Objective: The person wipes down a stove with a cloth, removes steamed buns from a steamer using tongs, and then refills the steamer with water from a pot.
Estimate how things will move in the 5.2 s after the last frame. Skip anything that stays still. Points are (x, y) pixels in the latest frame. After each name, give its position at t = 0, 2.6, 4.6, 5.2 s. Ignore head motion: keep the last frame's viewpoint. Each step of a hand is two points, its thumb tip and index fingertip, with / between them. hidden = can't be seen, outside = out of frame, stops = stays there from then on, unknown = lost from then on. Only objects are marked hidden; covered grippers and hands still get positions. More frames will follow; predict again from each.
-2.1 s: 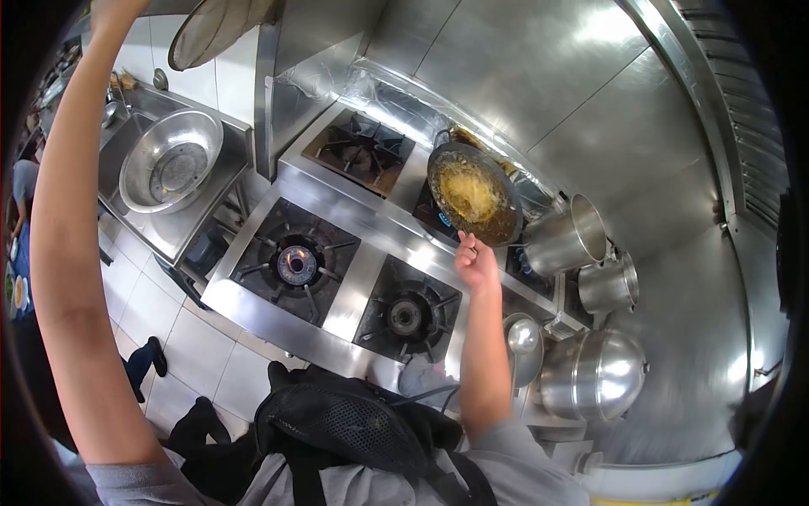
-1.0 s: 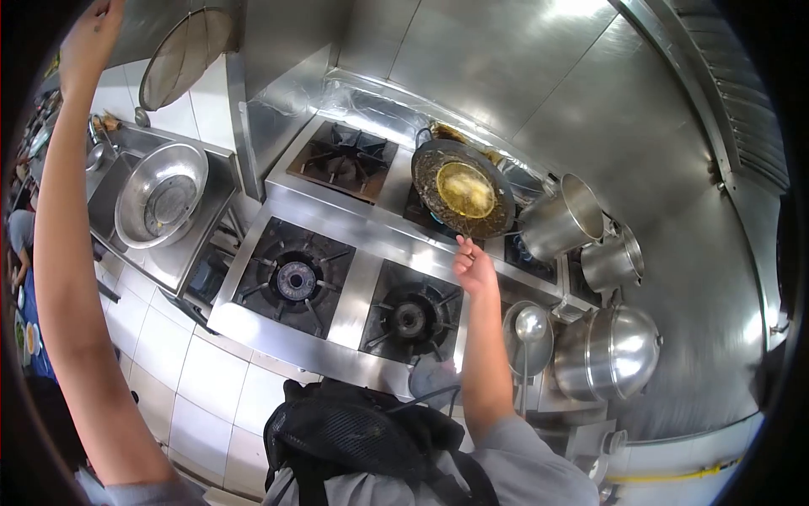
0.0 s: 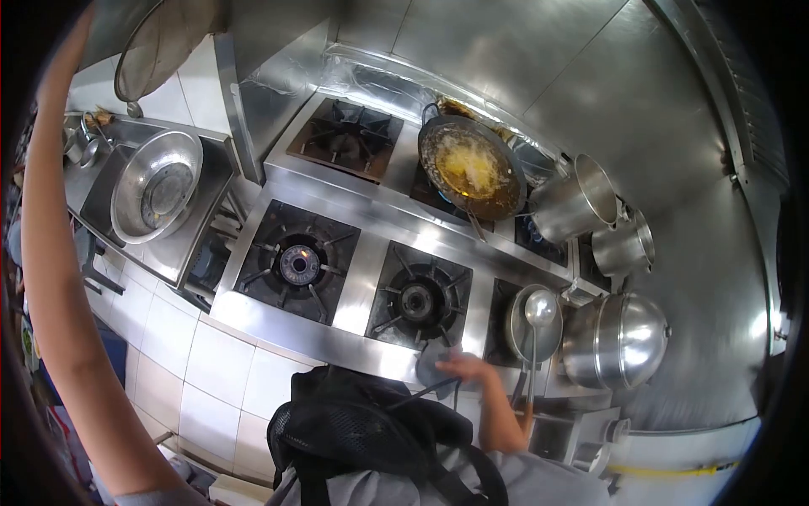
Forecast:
gray cloth: (440, 364) (460, 367) (438, 362) (437, 362)

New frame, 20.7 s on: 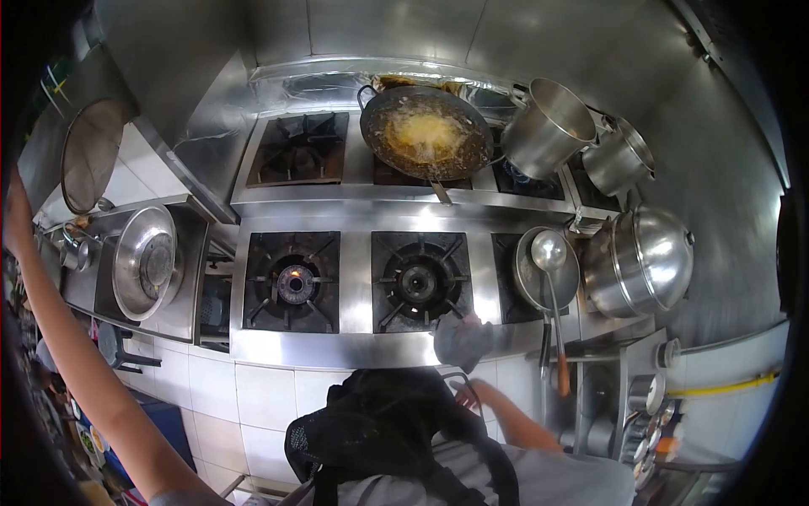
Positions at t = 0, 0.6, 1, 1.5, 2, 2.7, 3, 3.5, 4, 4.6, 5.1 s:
right hand: (446, 384)/(451, 395) (423, 383)/(420, 380) (436, 386)/(433, 392) (447, 349)/(464, 344) (446, 346)/(465, 338) (448, 346)/(466, 339) (446, 344)/(465, 334) (463, 392)/(472, 396) (463, 407)/(468, 406) (445, 336)/(456, 345) (447, 334)/(456, 344)

